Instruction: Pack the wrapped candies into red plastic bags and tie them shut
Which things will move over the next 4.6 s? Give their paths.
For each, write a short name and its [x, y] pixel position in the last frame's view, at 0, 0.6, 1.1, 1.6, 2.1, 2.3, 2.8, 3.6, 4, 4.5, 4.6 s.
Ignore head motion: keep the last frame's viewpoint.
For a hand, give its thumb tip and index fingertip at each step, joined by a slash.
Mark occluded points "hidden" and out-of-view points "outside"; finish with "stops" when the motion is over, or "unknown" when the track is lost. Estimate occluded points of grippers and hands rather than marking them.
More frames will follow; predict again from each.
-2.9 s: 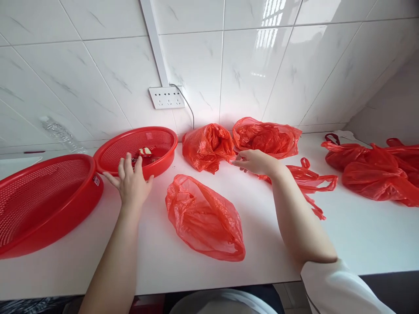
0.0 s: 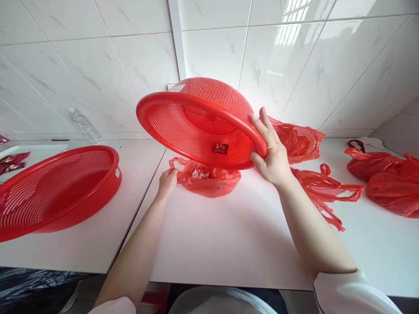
red plastic colander basket: [202, 124] [248, 80] [149, 117] [155, 150] [157, 145] stops
red plastic bag: [208, 179] [210, 178] [210, 182] [214, 180] [211, 178] [208, 168] [229, 172] [216, 171] [217, 173] [222, 179] [222, 179]
bunch of wrapped candies: [203, 173] [207, 177] [207, 177] [207, 177] [207, 177] [213, 182] [222, 188] [208, 187] hidden hidden hidden
left hand: [179, 171]/[180, 172] [178, 165]/[178, 168] [194, 173]/[191, 169] [199, 182]/[196, 186] [189, 166]/[187, 169] [166, 137]/[166, 138] [202, 161]/[197, 141] [185, 123]/[197, 131] [195, 136]/[195, 148] [199, 139]/[200, 144] [200, 139]/[202, 143]
right hand: [253, 152]/[254, 116] [276, 133]/[279, 119] [205, 144]/[206, 141] [186, 154]/[184, 154] [232, 175]/[230, 167] [255, 137]/[253, 133] [252, 145]/[255, 132] [268, 130]/[266, 123] [252, 141]/[250, 136] [254, 144]/[244, 139] [243, 160]/[240, 146]

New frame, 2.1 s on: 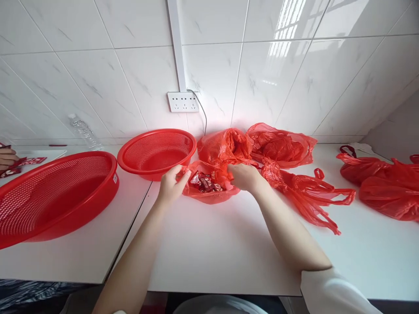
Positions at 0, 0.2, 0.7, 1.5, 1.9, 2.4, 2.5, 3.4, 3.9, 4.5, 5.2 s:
red plastic bag: [211, 183] [208, 173] [229, 176] [218, 175] [217, 178] [222, 183] [222, 183] [219, 190] [207, 196] [218, 180] [225, 183]
bunch of wrapped candies: [206, 182] [213, 187] [222, 192] [207, 192] hidden hidden hidden hidden hidden hidden hidden
left hand: [189, 171]/[187, 174] [167, 143]/[168, 145] [202, 167]/[197, 147] [186, 131]/[197, 138] [195, 143]/[195, 154] [199, 146]/[200, 150] [200, 145]/[202, 150] [223, 153]/[232, 177] [209, 144]/[219, 155] [211, 153]/[221, 138] [209, 190]/[205, 170]
right hand: [231, 180]/[229, 172] [252, 144]/[250, 139] [250, 151]/[252, 138] [264, 137]/[262, 131] [249, 147]/[247, 142] [251, 150]/[241, 145] [241, 165]/[239, 152] [225, 159]/[223, 153] [228, 175]/[224, 180] [232, 151]/[221, 151] unknown

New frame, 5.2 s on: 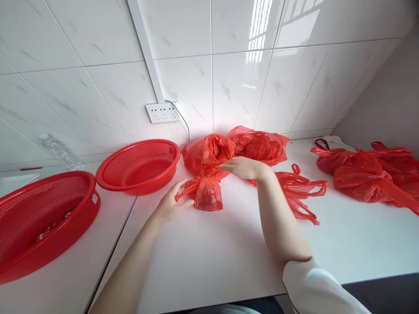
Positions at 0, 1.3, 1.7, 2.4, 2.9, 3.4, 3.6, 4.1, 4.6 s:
red plastic colander basket: [42, 222] [42, 222] [42, 222] outside [56, 212] [136, 169] [136, 170] [142, 166] [144, 165]
red plastic colander basket: [138, 167] [138, 167] [138, 167] [134, 169] [62, 148] outside outside [47, 231] [47, 231]
red plastic bag: [208, 191] [338, 192] [321, 179] stops
red plastic bag: [295, 189] [295, 189] [295, 189] [295, 189] [295, 189] [295, 189] [295, 189] [295, 189] [263, 185]
red plastic bag: hidden [255, 175] [255, 175] [255, 175] [255, 175] [255, 175] [255, 175] [255, 175] [247, 161]
bunch of wrapped candies: [51, 228] [51, 228] [51, 228] [23, 233] [94, 198] [143, 174] [143, 173] [151, 169] [152, 169]
left hand: [192, 200]/[189, 180] [198, 202]/[203, 198] [173, 189]/[176, 184] [97, 200]/[91, 203] [127, 189]/[124, 187] [144, 190]/[149, 185] [146, 189]/[153, 183] [154, 186]/[156, 178] [175, 187]/[177, 179]

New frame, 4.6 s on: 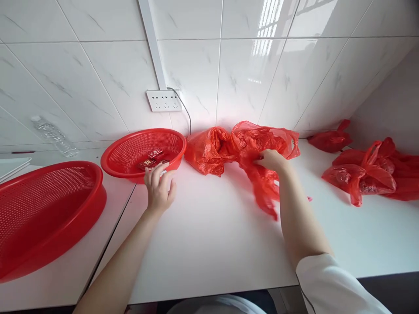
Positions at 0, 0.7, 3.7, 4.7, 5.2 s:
red plastic bag: [263, 181] [227, 179] [189, 190] [193, 193] [198, 193]
red plastic bag: [249, 157] [197, 157] [243, 173] stops
right hand: [254, 162]/[257, 163] [229, 163]/[222, 153] [205, 188]/[215, 178] [219, 178]/[210, 162] [211, 200]/[206, 201]

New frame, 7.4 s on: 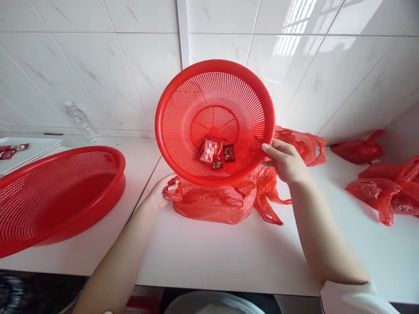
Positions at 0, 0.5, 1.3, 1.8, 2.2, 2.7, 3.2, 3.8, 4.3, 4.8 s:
red plastic colander basket: [215, 123] [207, 122] [198, 114] [163, 147] [167, 145] stops
red plastic bag: [213, 201] [207, 197] [206, 195] [201, 204] [206, 193] [212, 194] [230, 168] [222, 195] [217, 206] [212, 182]
bunch of wrapped candies: [216, 153] [211, 163] [204, 190] [204, 190] [204, 190] [204, 190] [230, 187] hidden hidden hidden
left hand: [179, 175]/[175, 183] [175, 173]/[173, 179] [188, 180]/[185, 190] [194, 183]/[191, 192] [191, 181]/[188, 186] [181, 177]/[173, 185] [190, 131]/[184, 113] [243, 175]/[242, 159] [225, 146]/[232, 167] [221, 150]/[223, 162]
right hand: [262, 145]/[255, 144] [270, 157]/[262, 154] [238, 144]/[234, 144] [197, 159]/[195, 159] [214, 175]/[213, 171] [241, 179]/[244, 181] [281, 124]/[278, 106] [245, 156]/[231, 155] [234, 152]/[231, 148] [231, 173]/[231, 173]

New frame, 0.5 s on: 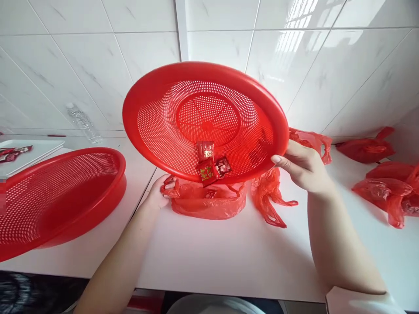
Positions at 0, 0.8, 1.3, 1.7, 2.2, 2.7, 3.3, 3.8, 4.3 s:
red plastic colander basket: [206, 123] [197, 115] [162, 149] [165, 147] stops
red plastic bag: [208, 199] [207, 197] [202, 207] [207, 196] [213, 196] [231, 170] [222, 200] [217, 211] [212, 185]
bunch of wrapped candies: [211, 165] [204, 193] [204, 193] [204, 193] [204, 193] [230, 192] hidden hidden hidden
left hand: [175, 175]/[173, 181] [189, 181]/[185, 192] [194, 185]/[192, 194] [192, 183]/[188, 188] [180, 179]/[173, 187] [188, 133]/[182, 114] [244, 179]/[243, 161] [225, 148]/[233, 169] [221, 151]/[224, 164]
right hand: [273, 159]/[264, 155] [238, 144]/[234, 145] [198, 160]/[195, 160] [214, 176]/[214, 172] [242, 180]/[245, 182] [284, 124]/[280, 105] [246, 159]/[231, 158] [234, 154]/[231, 150] [232, 175]/[232, 176]

